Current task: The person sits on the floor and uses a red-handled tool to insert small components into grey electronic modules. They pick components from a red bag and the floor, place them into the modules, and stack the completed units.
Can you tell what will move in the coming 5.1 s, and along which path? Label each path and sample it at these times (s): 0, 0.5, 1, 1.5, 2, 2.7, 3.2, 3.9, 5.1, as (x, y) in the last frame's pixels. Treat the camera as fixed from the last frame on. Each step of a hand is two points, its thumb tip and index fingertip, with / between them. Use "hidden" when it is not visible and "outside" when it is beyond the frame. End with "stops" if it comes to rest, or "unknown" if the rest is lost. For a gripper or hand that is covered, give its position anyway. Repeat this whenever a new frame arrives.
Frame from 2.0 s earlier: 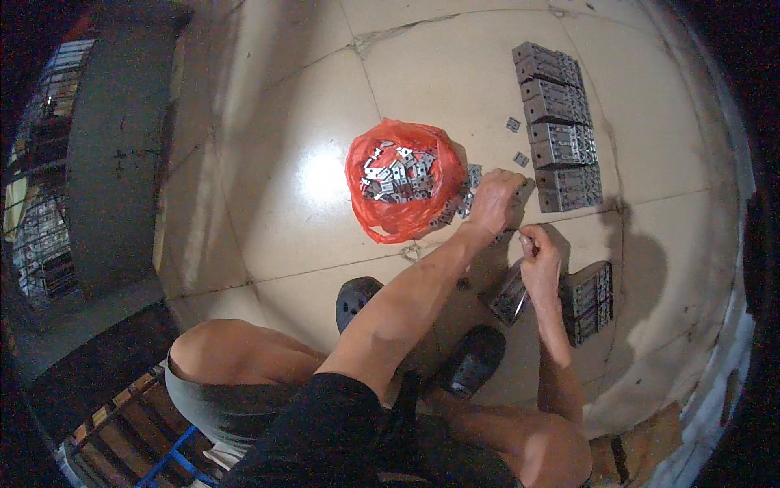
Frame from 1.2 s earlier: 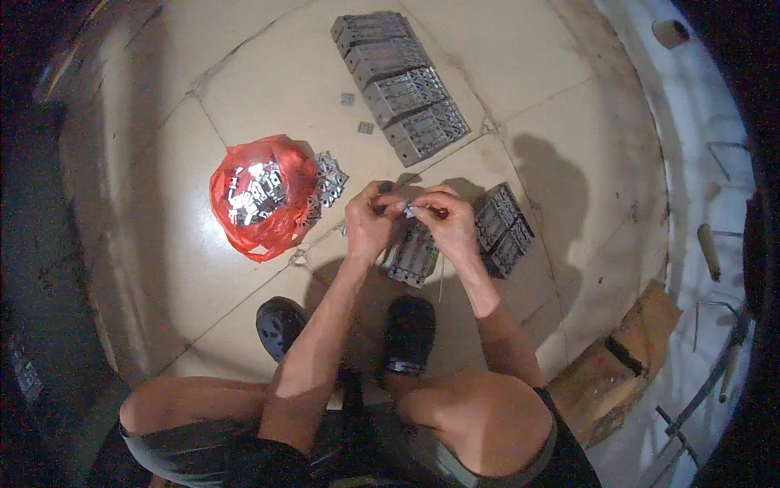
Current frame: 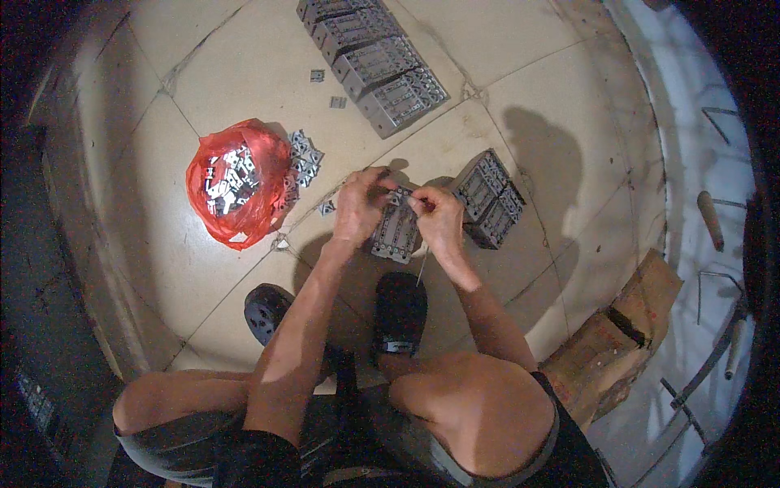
red-handled screwdriver: (428, 226) (420, 215) (461, 194) (455, 195) (426, 202) (428, 189) (428, 191) (429, 180) (444, 144)
grey electronic module: (396, 227) (399, 228) (401, 227) (402, 226) (401, 226) (402, 223) (402, 222) (405, 219) (417, 193)
left hand: (383, 197)/(385, 170) (392, 197)/(395, 172) (398, 203)/(405, 175) (403, 206)/(405, 180) (402, 203)/(398, 178) (406, 214)/(380, 177) (404, 210)/(379, 178) (404, 207)/(382, 179) (429, 212)/(392, 173)
right hand: (411, 200)/(415, 197) (414, 193)/(418, 191) (457, 190)/(465, 179) (452, 190)/(454, 175) (424, 210)/(419, 197) (409, 193)/(410, 190) (412, 198)/(411, 190) (434, 188)/(434, 167) (432, 151)/(440, 130)

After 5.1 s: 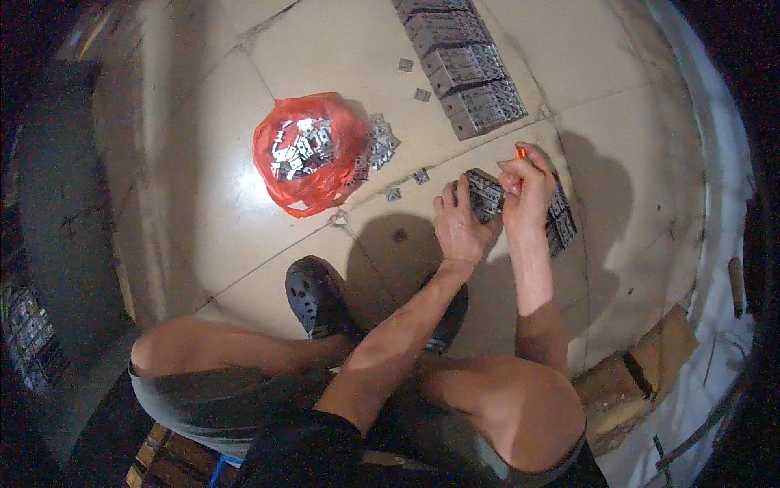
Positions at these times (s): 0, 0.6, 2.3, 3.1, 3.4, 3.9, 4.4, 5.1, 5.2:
red-handled screwdriver: (518, 159) (532, 158) hidden (446, 195) (463, 191) (470, 207) (495, 227) (514, 221) (531, 210)
small square metal plate: hidden hidden hidden (411, 167) (431, 172) (445, 194) hidden hidden hidden
left hand: (488, 220)/(462, 175) (449, 188)/(430, 168) (320, 158)/(312, 153) (407, 175)/(396, 156) (424, 178)/(415, 162) (438, 193)/(435, 182) (440, 214)/(436, 203) (465, 207)/(460, 187) (467, 207)/(462, 189)
right hand: (506, 163)/(516, 144) (543, 144)/(531, 131) (402, 202)/(397, 194) (427, 185)/(430, 182) (443, 182)/(444, 173) (449, 197)/(453, 191) (480, 217)/(483, 211) (514, 194)/(524, 184) (524, 201)/(536, 186)

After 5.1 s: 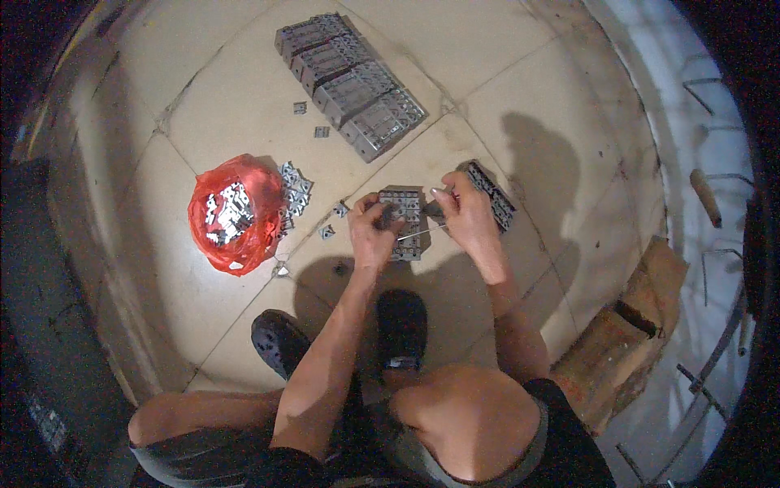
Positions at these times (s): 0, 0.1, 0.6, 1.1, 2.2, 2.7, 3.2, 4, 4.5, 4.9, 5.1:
red-handled screwdriver: (444, 223) (455, 208) (445, 196) (440, 197) (428, 197) (420, 196) (423, 198) (409, 200) (412, 196) (410, 185) (411, 190)
left hand: (396, 224)/(386, 206) (398, 223)/(388, 207) (401, 221)/(392, 209) (399, 221)/(390, 209) (404, 224)/(386, 199) (408, 224)/(374, 197) (408, 221)/(373, 196) (408, 221)/(375, 198) (422, 235)/(377, 205) stops
right hand: (435, 198)/(443, 185) (445, 202)/(454, 182) (442, 205)/(444, 190) (440, 205)/(439, 192) (414, 204)/(409, 198) (405, 208)/(403, 199) (404, 208)/(408, 201) (425, 207)/(426, 195) (398, 212)/(398, 208) (399, 196)/(399, 180) (400, 200)/(398, 184)

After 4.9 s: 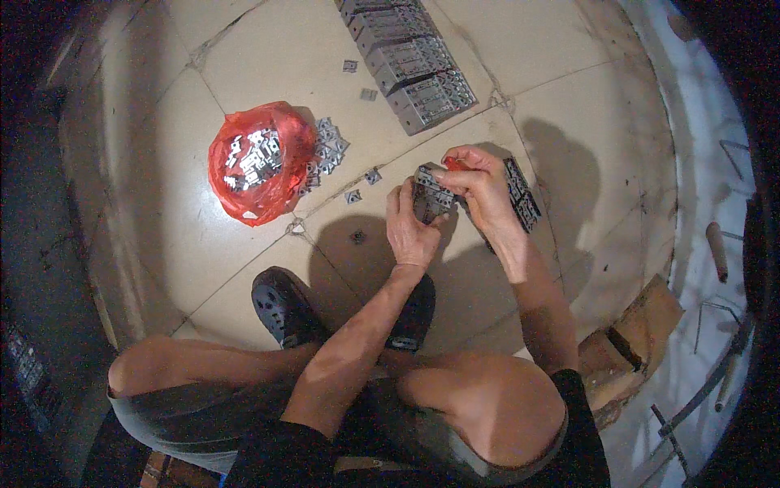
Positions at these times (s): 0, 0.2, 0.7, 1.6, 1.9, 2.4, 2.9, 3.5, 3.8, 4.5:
red-handled screwdriver: (452, 166) (452, 171) (503, 159) (446, 249) (445, 236) (455, 236) (457, 233) (478, 201) (477, 189) (442, 199)
small square metal plate: (358, 237) (358, 237) (358, 237) (357, 236) (361, 237) (388, 201) (410, 187) hidden hidden hidden
left hand: (441, 219)/(410, 180) (443, 217)/(409, 179) (442, 184)/(416, 163) (361, 244)/(351, 228) (364, 242)/(357, 229) (386, 204)/(382, 197) (412, 192)/(405, 191) (412, 188)/(403, 183) stops
right hand: (439, 173)/(442, 158) (440, 179)/(440, 162) (495, 154)/(496, 158) (426, 193)/(457, 190) (436, 183)/(453, 188) (436, 185)/(452, 191) (444, 183)/(452, 194) (472, 195)/(481, 179) (472, 191)/(479, 176) (455, 202)/(448, 189)

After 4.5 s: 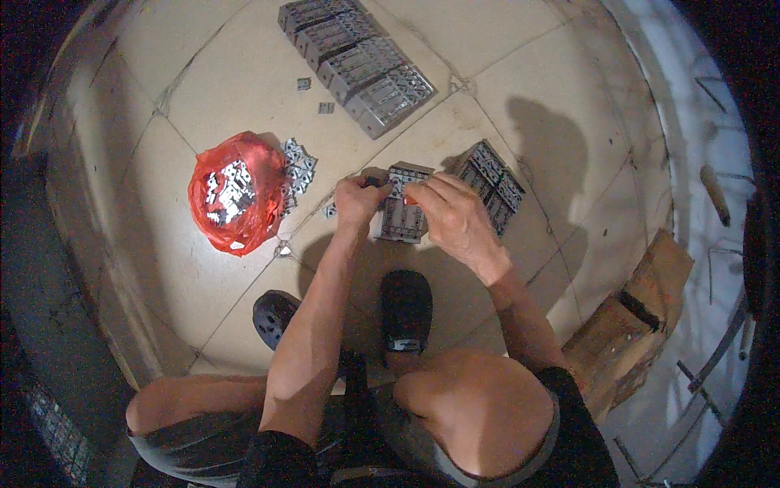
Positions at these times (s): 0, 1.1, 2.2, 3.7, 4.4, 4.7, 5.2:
red-handled screwdriver: (412, 198) (417, 195) (428, 180) (421, 175) (429, 186) (416, 197) (433, 203)
left hand: (387, 187)/(383, 184) (387, 187)/(382, 183) (398, 207)/(385, 191) (402, 196)/(385, 188) stops
right hand: (426, 197)/(416, 186) (427, 203)/(417, 186) (405, 191)/(404, 182) (413, 192)/(414, 158) (436, 185)/(424, 172) (429, 190)/(432, 183) (431, 191)/(426, 186)

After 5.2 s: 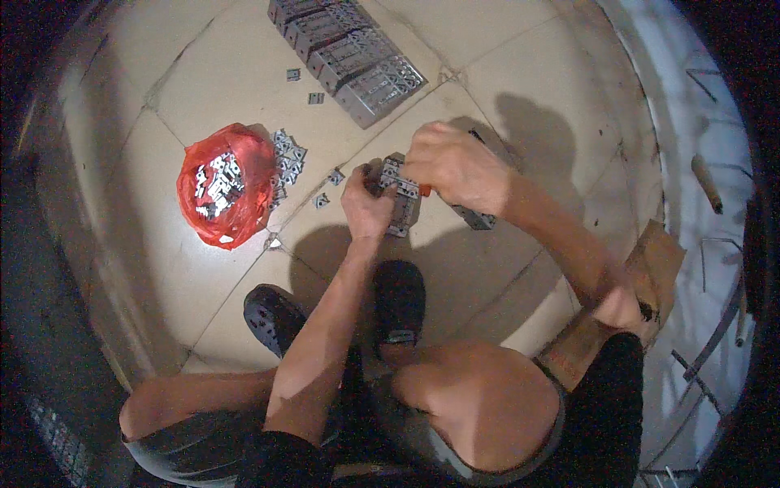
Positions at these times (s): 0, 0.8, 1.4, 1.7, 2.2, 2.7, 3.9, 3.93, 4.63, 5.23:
red-handled screwdriver: (424, 189) (442, 165) (415, 180) (401, 187) (397, 168) (400, 158) (480, 214) (478, 218) (424, 268) (414, 274)
grey electronic module: (397, 195) (398, 198) (397, 198) (394, 198) (396, 197) (394, 194) (394, 197) (395, 196) (424, 146) (423, 143)
left hand: (392, 184)/(375, 168) (383, 180)/(367, 168) (378, 195)/(366, 177) (395, 200)/(370, 175) (409, 211)/(367, 167) (407, 209)/(370, 169) (375, 232)/(393, 206) (372, 231)/(391, 204) (396, 165)/(436, 138) (405, 176)/(449, 155)
right hand: (423, 178)/(417, 173) (436, 171)/(437, 147) (416, 181)/(401, 161) (404, 187)/(393, 178) (381, 182)/(379, 175) (379, 169)/(382, 146) (466, 203)/(462, 203) (461, 207)/(458, 207) (418, 242)/(417, 239) (410, 252)/(411, 251)

